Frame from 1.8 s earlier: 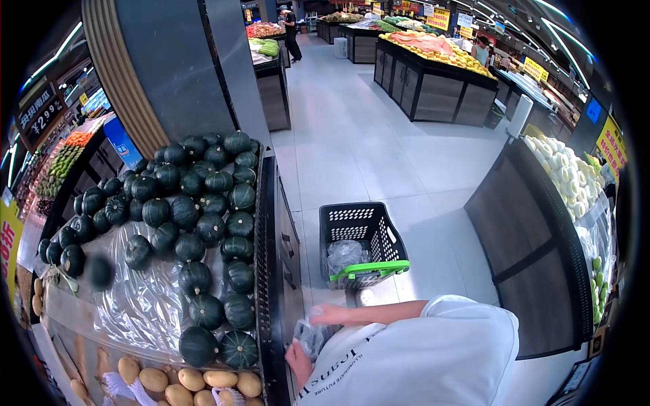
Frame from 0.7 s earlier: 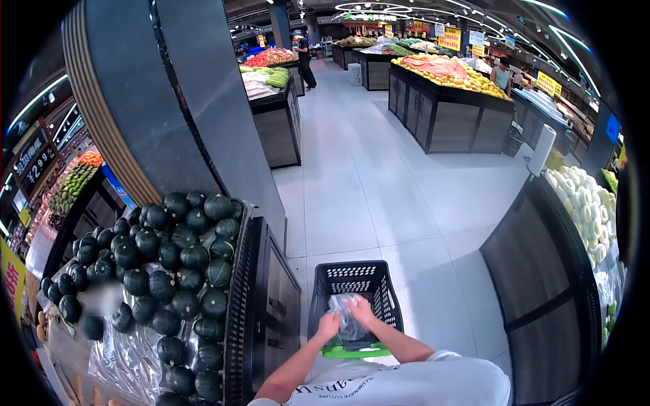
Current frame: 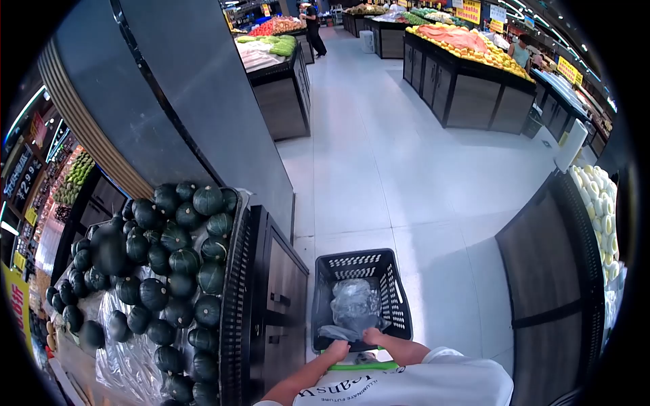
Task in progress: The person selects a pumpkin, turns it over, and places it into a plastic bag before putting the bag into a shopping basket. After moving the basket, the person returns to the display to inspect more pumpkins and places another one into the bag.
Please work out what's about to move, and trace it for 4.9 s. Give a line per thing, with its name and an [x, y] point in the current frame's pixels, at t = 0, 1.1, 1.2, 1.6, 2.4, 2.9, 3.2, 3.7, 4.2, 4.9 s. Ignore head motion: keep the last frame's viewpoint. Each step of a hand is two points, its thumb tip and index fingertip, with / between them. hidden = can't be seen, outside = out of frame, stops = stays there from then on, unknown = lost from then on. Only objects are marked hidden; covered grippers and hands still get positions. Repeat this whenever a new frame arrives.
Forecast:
clear plastic bag: [345, 327] [351, 321] [350, 322] [354, 319] [350, 309] stops
left hand: [350, 346]/[345, 348] [359, 339]/[358, 335] [358, 339]/[358, 335] [367, 336]/[362, 331] [331, 296]/[325, 283] unknown
right hand: [362, 341]/[365, 340] [360, 337]/[362, 339] [360, 337]/[362, 339] [368, 337]/[370, 338] [369, 287]/[373, 265] unknown

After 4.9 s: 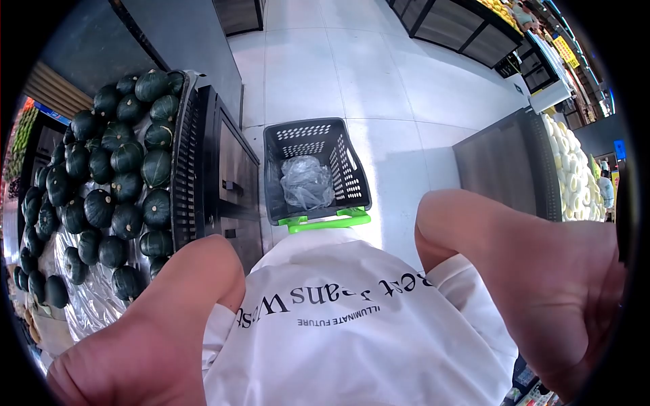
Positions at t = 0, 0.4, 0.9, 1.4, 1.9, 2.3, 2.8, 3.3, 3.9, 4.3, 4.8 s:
black shopping basket with green handle: [316, 171] [316, 171] [316, 171] [315, 173] [314, 190] [313, 201] [322, 219] [328, 236] [360, 266] [368, 269] [375, 293]
clear plastic bag: [307, 190] [307, 190] [307, 190] [302, 194] [303, 208] [314, 212] [324, 233] [335, 249] [364, 281] [379, 279] [387, 287]

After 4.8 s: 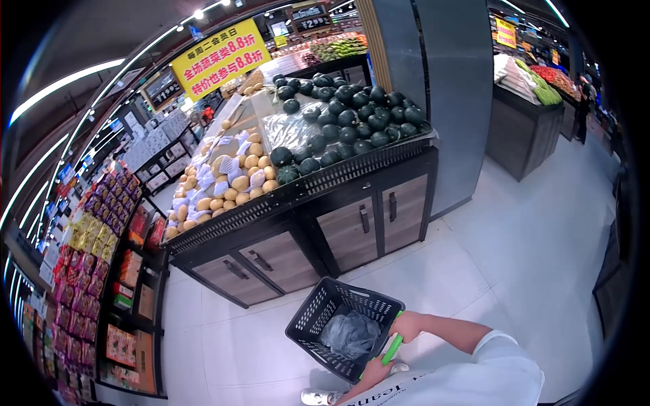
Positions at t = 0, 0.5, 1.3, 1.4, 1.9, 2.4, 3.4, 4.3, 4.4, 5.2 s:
black shopping basket with green handle: [343, 329] [298, 334] [216, 326] [211, 324] [176, 310] [154, 292] [148, 252] [167, 206] [172, 202] [179, 179]
clear plastic bag: [351, 336] [309, 344] [223, 338] [216, 335] [180, 317] [159, 298] [150, 259] [165, 211] [170, 207] [178, 183]
left hand: [395, 361]/[389, 357] [360, 334]/[355, 330] [259, 327]/[258, 324] [248, 326]/[248, 322] [202, 321]/[202, 316] [171, 318]/[169, 312] [146, 267]/[151, 265] [165, 216]/[167, 221] [172, 215]/[173, 220] [179, 190]/[180, 195]
right hand: [403, 339]/[393, 339] [361, 310]/[359, 308] [260, 306]/[260, 303] [250, 305]/[251, 302] [206, 304]/[208, 303] [172, 307]/[180, 303] [152, 273]/[160, 272] [165, 220]/[172, 220] [167, 214]/[173, 214] [175, 188]/[182, 190]

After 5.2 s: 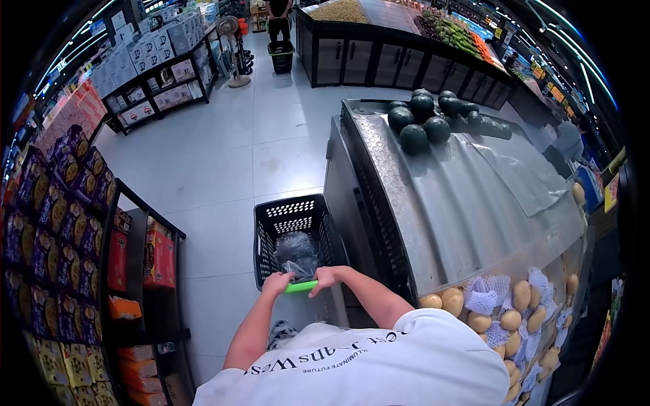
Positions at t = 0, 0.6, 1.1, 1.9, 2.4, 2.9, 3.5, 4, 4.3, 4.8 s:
black shopping basket with green handle: [298, 242] [284, 188] [289, 153] [299, 135] [308, 129] [318, 121] [323, 116] [333, 113] [341, 114] [363, 113]
clear plastic bag: [298, 257] [281, 198] [284, 161] [297, 137] [307, 132] [313, 121] [315, 117] [324, 114] [332, 113] [356, 111]
left hand: [293, 274]/[285, 278] [275, 207]/[269, 211] [270, 160]/[265, 164] [259, 131]/[256, 132] [266, 117]/[264, 118] [290, 100]/[289, 102] [299, 98]/[298, 100] [310, 97]/[310, 99] [320, 97]/[319, 99] [345, 99]/[343, 101]
right hand: [312, 298]/[318, 288] [288, 220]/[294, 217] [275, 170]/[284, 173] [265, 145]/[267, 148] [262, 124]/[265, 127] [274, 105]/[279, 109] [284, 101]/[294, 106] [298, 97]/[306, 101] [308, 97]/[316, 101] [337, 100]/[344, 104]

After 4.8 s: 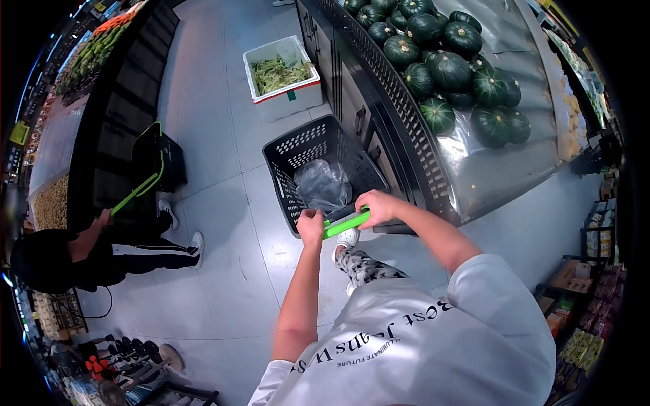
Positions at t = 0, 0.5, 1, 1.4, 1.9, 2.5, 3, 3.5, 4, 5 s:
black shopping basket with green handle: [325, 175] [315, 127] [303, 92] [289, 77] [289, 63] [296, 71] [300, 98] stops
clear plastic bag: [325, 188] [317, 148] [304, 111] [286, 88] [289, 76] [299, 82] [297, 108] [297, 108] [297, 108] [304, 119]
left hand: [319, 210]/[315, 214] [289, 167]/[285, 173] [288, 129]/[284, 135] [291, 135]/[289, 137] [288, 113]/[295, 112] [300, 110]/[301, 109] [290, 126]/[287, 127] [293, 127]/[291, 131] [292, 132]/[291, 138] [299, 132]/[300, 132]
right hand: [363, 229]/[362, 213] [331, 187]/[331, 178] [323, 143]/[324, 137] [315, 111]/[320, 110] [311, 92]/[318, 96] [326, 92]/[325, 92] [311, 113]/[315, 114] [276, 63]/[277, 64] [308, 117]/[316, 122] [316, 131]/[316, 139]

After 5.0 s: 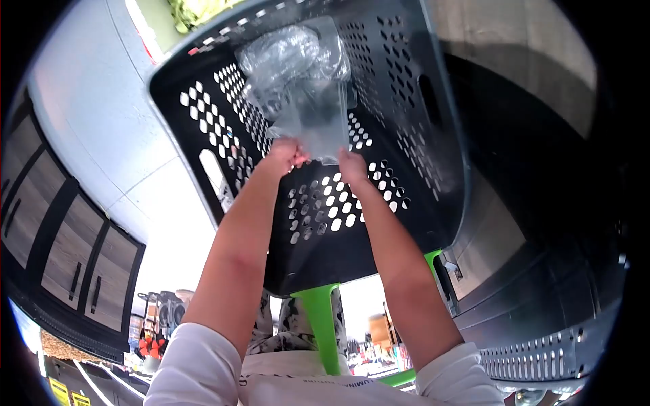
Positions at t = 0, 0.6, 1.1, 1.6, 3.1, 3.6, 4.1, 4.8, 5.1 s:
clear plastic bag: [313, 122] outside outside outside outside outside [473, 399] [470, 387] [472, 372]
small dark green pumpkin: hidden hidden hidden outside outside [468, 404] [465, 393] [460, 381] [457, 369]
left hand: [299, 142]/[302, 144] [207, 372]/[233, 368] unknown
right hand: [340, 148]/[335, 157] [394, 405]/outside outside outside outside [469, 400]/[463, 401] [467, 402]/[463, 400] [451, 384]/[461, 380] [448, 371]/[461, 366]

